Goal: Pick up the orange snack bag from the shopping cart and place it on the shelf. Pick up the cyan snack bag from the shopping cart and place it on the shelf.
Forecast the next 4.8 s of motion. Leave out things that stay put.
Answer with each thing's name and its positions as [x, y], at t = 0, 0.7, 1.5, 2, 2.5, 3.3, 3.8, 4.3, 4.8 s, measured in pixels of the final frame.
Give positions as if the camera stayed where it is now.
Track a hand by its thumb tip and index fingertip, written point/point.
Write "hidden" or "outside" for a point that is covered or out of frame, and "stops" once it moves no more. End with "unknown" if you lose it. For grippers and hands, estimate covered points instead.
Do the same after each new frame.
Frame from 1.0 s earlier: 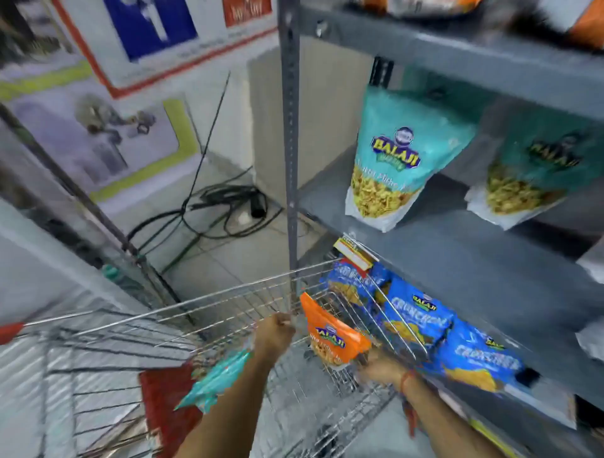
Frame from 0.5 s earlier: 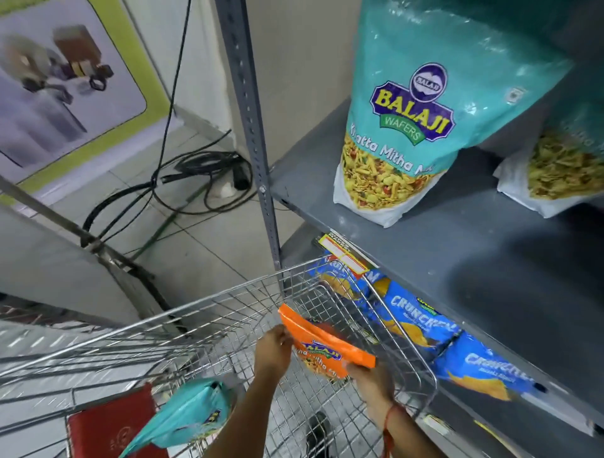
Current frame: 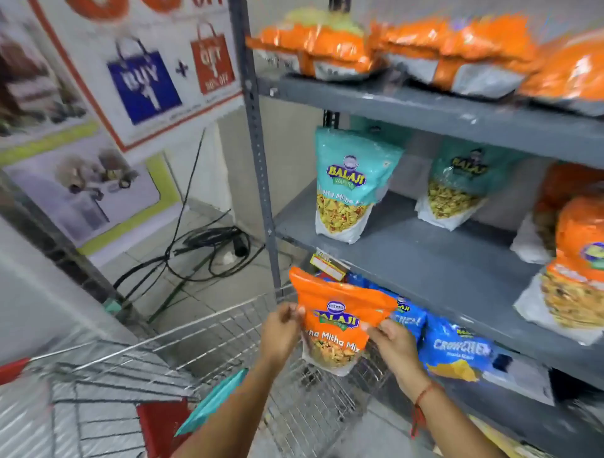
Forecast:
orange Balaji snack bag: [336, 324] [572, 193] outside outside outside hidden hidden hidden hidden
cyan Balaji snack bag: [213, 401] [213, 401] [213, 401] [213, 401] [213, 401] [213, 401] [225, 406] [233, 384] [270, 301]
left hand: [303, 308]/[305, 319] [509, 92]/[520, 111] outside outside outside [236, 295]/[230, 295] [222, 457]/[204, 453] [217, 417]/[220, 420] [229, 304]/[235, 305]
right hand: [363, 328]/[364, 337] outside outside outside outside [336, 296]/[331, 288] [260, 403]/[248, 384] [255, 373]/[255, 375] [301, 290]/[302, 291]

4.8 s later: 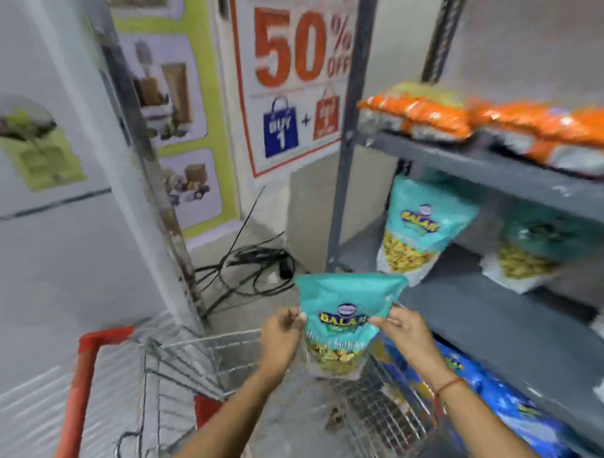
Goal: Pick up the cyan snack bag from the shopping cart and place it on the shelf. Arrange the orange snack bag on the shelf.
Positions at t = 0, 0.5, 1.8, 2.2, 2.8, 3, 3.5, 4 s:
cyan Balaji snack bag: [343, 324] [547, 241] [549, 290] [542, 293] [525, 295] [528, 293] [535, 289] [535, 289]
left hand: [304, 319]/[308, 320] [447, 187]/[448, 191] [499, 270]/[503, 272] [506, 304]/[491, 282] [496, 327]/[485, 301] [509, 327]/[471, 283] outside outside
right hand: [370, 320]/[369, 321] [600, 199]/[585, 204] [585, 295]/[582, 296] [549, 325]/[563, 307] [507, 339]/[521, 325] [515, 341]/[539, 319] outside outside

